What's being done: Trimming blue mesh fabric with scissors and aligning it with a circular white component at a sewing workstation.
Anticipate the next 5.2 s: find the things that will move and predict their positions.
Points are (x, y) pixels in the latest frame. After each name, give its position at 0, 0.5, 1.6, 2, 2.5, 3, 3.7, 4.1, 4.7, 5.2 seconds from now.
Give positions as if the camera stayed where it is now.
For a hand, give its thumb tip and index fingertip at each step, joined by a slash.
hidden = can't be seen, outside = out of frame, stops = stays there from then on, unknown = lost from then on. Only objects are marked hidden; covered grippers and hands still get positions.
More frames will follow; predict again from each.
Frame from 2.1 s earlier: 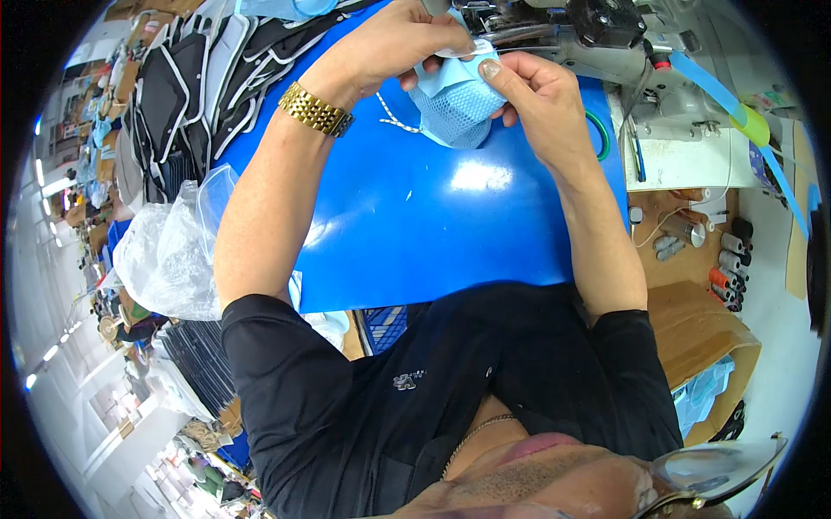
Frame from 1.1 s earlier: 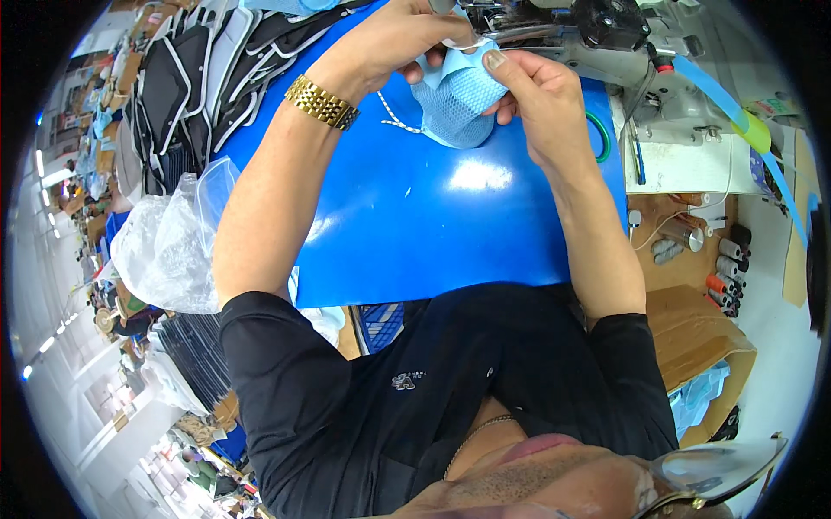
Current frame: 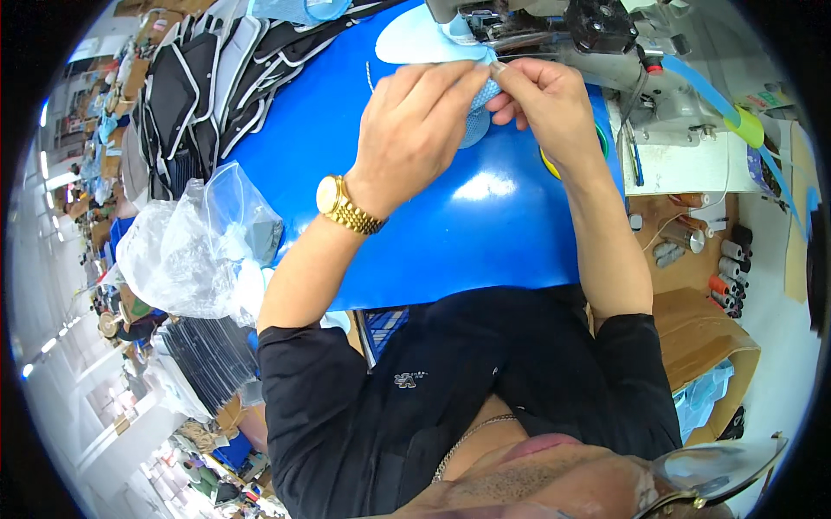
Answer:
light blue mesh drawstring pouch with round base: (454, 54) (443, 78) (465, 96) (467, 100) (463, 99) (464, 99) (470, 96) (471, 91) (459, 83) (473, 91)
left hand: (459, 105)/(479, 79) (491, 173)/(500, 163) (447, 72)/(471, 57) (454, 68)/(474, 52) (443, 68)/(466, 54) (455, 67)/(469, 50) (456, 89)/(477, 74) (447, 121)/(450, 115) (492, 105)/(451, 47) (445, 77)/(466, 63)
right hand: (491, 68)/(482, 84) (476, 103)/(484, 100) (477, 96)/(472, 92) (478, 84)/(476, 81) (484, 89)/(481, 78) (488, 91)/(480, 78) (493, 77)/(486, 72) (489, 84)/(495, 89) (476, 118)/(482, 105) (483, 108)/(478, 102)

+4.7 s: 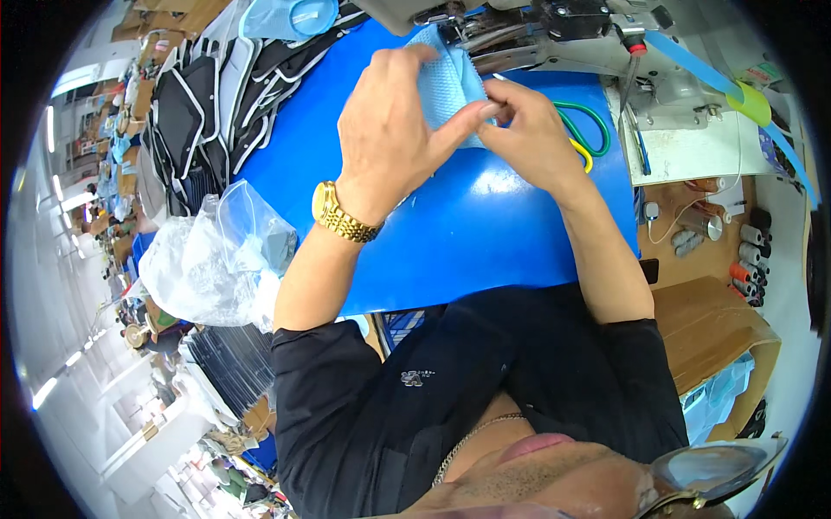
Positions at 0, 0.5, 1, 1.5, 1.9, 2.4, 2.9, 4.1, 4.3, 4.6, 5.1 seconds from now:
light blue mesh drawstring pouch with round base: (449, 86) (464, 92) (464, 87) (452, 98) (457, 100) (463, 96) (452, 92) (454, 70) (458, 73) (459, 82) (434, 41)
left hand: (483, 105)/(434, 51) (433, 82)/(450, 66) (452, 84)/(438, 71) (430, 81)/(450, 59) (438, 80)/(458, 61) (440, 78)/(456, 58) (433, 79)/(452, 57) (436, 81)/(443, 64) (436, 82)/(451, 67) (442, 75)/(458, 61) (445, 70)/(454, 55)
right hand: (472, 118)/(477, 104) (477, 108)/(473, 102) (470, 104)/(464, 99) (467, 104)/(470, 99) (472, 100)/(471, 96) (473, 95)/(475, 90) (469, 93)/(477, 90) (473, 89)/(481, 82) (474, 90)/(475, 79) (469, 78)/(465, 74) (466, 68)/(471, 71)

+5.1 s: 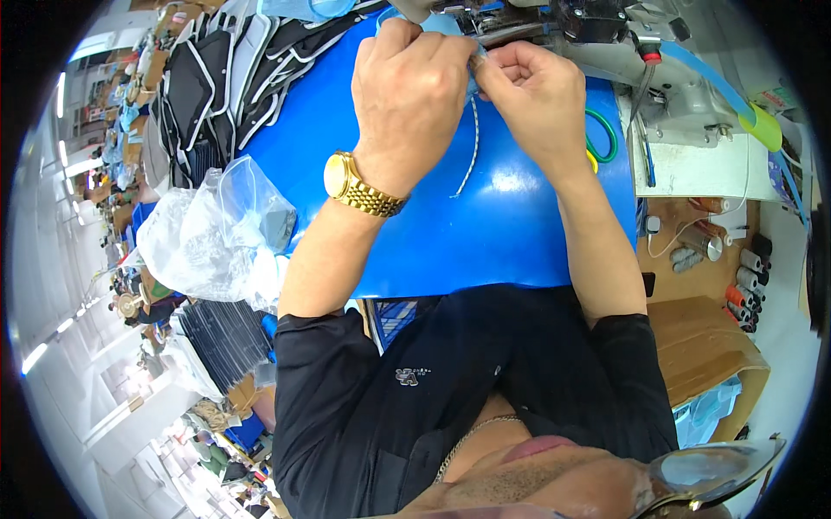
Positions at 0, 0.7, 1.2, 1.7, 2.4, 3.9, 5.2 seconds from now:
light blue mesh drawstring pouch with round base: (448, 31) (460, 58) (450, 81) (456, 85) (464, 85) (465, 110) (462, 74)
left hand: (456, 60)/(467, 46) (446, 65)/(446, 44) (429, 67)/(456, 50) (441, 67)/(465, 51) (449, 65)/(466, 47) (463, 70)/(466, 60) (456, 98)/(462, 90)
right hand: (478, 60)/(483, 64) (469, 79)/(484, 87) (472, 88)/(474, 96) (475, 79)/(473, 85) (475, 76)/(479, 82) (477, 63)/(473, 72) (487, 63)/(504, 78)

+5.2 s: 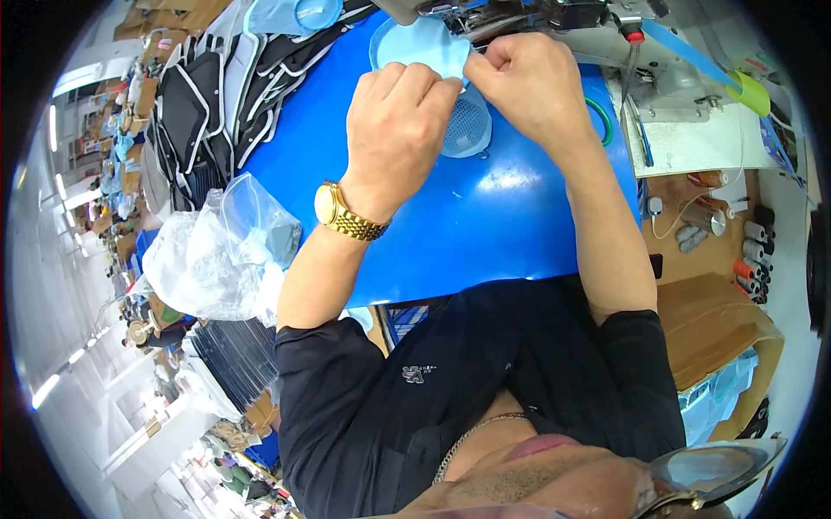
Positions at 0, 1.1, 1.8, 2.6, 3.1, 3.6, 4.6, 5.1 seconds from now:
light blue mesh drawstring pouch with round base: (452, 75) (456, 100) (461, 103) (441, 85) (449, 62) (459, 88) (440, 107) (454, 114)
left hand: (449, 99)/(454, 90) (436, 87)/(456, 65) (452, 82)/(460, 73) (435, 84)/(434, 62) (443, 86)/(451, 68) (444, 88)/(452, 69) (438, 74)/(448, 55) (453, 71)/(462, 55)
right hand: (475, 62)/(493, 75) (472, 55)/(462, 68) (463, 51)/(454, 63) (465, 109)/(463, 68) (450, 121)/(445, 80) (597, 40)/(589, 36) (464, 107)/(458, 62) (464, 105)/(454, 62)

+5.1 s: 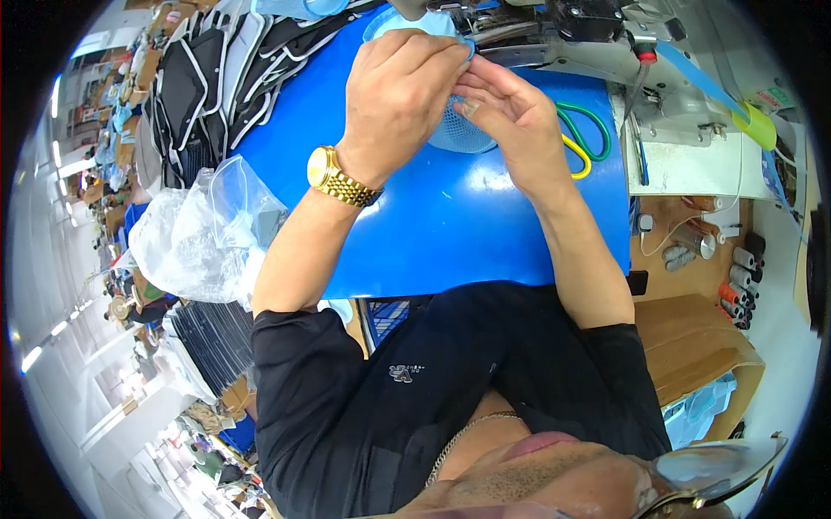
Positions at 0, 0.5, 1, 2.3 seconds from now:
light blue mesh drawstring pouch with round base: (452, 114) (469, 119) (474, 122) (434, 38)
right hand: (464, 106)/(459, 61) (476, 101)/(464, 61) stops

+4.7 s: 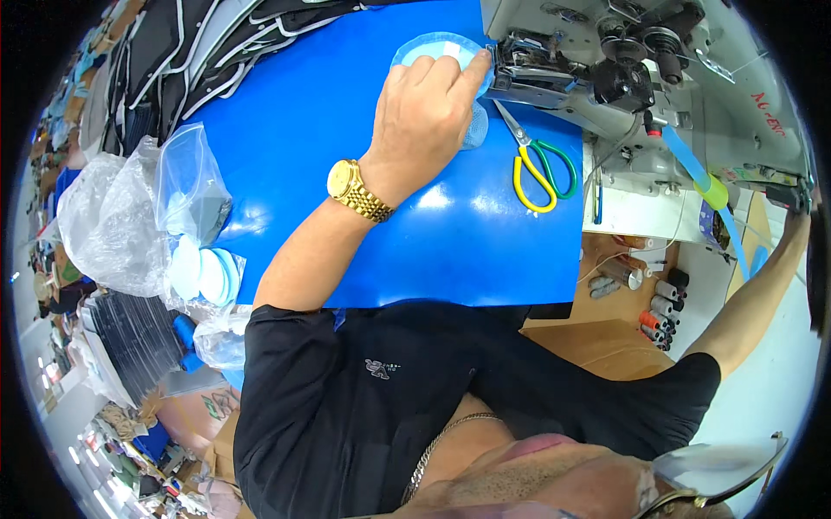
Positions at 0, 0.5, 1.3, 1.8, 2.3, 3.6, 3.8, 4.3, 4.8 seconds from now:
light blue mesh drawstring pouch with round base: (452, 58) (467, 102) (396, 196) (393, 240) (446, 295) (450, 270) (450, 267) (450, 263) (442, 262)
left hand: (458, 98)/(490, 58) (437, 84)/(460, 66) (344, 195)/(335, 180) (383, 269)/(378, 259) (461, 288)/(454, 239) (465, 254)/(462, 236) (461, 252)/(463, 233) (438, 229)/(440, 211) (447, 265)/(434, 239)

